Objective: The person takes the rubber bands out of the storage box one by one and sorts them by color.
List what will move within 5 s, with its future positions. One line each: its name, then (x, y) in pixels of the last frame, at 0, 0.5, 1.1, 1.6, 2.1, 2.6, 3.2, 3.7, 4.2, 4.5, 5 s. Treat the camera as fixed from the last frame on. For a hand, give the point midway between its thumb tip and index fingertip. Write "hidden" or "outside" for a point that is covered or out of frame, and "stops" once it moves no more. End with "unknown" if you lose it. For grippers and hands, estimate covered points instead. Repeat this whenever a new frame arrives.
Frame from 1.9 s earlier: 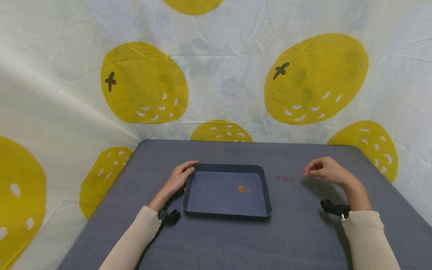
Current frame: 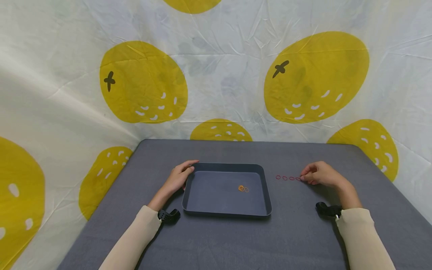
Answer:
right hand: (307, 180) (305, 174) (301, 170) (296, 169) (291, 168) (277, 165) (256, 159) (249, 163) (244, 170) (243, 179) (245, 184)

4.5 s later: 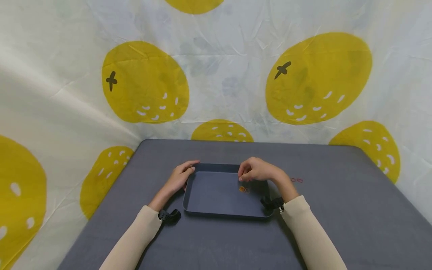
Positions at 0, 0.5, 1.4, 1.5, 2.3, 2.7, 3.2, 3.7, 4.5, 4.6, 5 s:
right hand: (244, 180) (246, 185) (248, 191) (248, 190) (248, 189) (249, 189) stops

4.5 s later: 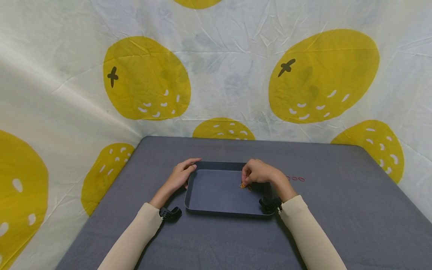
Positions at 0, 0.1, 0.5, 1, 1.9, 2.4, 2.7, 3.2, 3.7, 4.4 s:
yellow rubber band: (243, 185) (243, 185) (243, 185) (243, 182) (244, 175) (249, 170) (262, 170) (280, 179) (283, 185) (283, 187)
right hand: (249, 184) (249, 184) (249, 184) (248, 181) (251, 176) (256, 171) (268, 172) (290, 181) (292, 186) (292, 186)

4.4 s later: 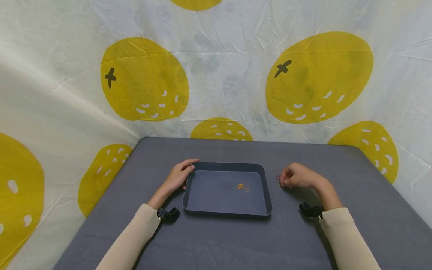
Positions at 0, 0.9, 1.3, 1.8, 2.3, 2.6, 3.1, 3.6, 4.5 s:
right hand: (290, 186) (283, 176) (273, 172) (255, 172) (248, 179) (251, 185) (251, 189) (253, 190) (251, 183)

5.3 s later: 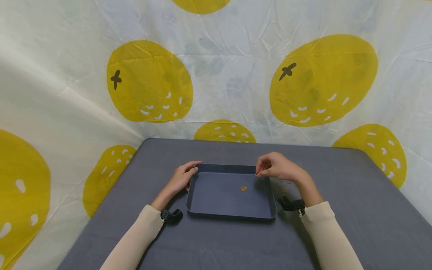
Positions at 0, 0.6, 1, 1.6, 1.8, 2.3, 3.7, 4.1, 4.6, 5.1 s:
yellow rubber band: (257, 176) (287, 182) (292, 190) (292, 192) (292, 191) (291, 191) (291, 191) (291, 191) (291, 191) hidden
right hand: (263, 176) (293, 183) (299, 190) (299, 193) (299, 192) (299, 190) (286, 182) (279, 176) (262, 170) (249, 171)

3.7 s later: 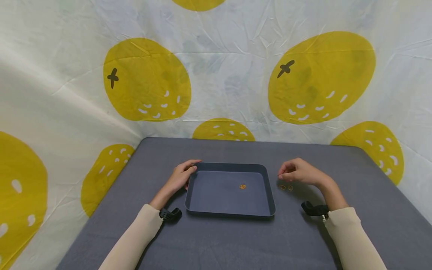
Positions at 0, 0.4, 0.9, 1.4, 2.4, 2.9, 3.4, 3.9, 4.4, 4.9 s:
right hand: (285, 179) (278, 174) (261, 168) (248, 169) (249, 185) (249, 187) (249, 186) (248, 184) stops

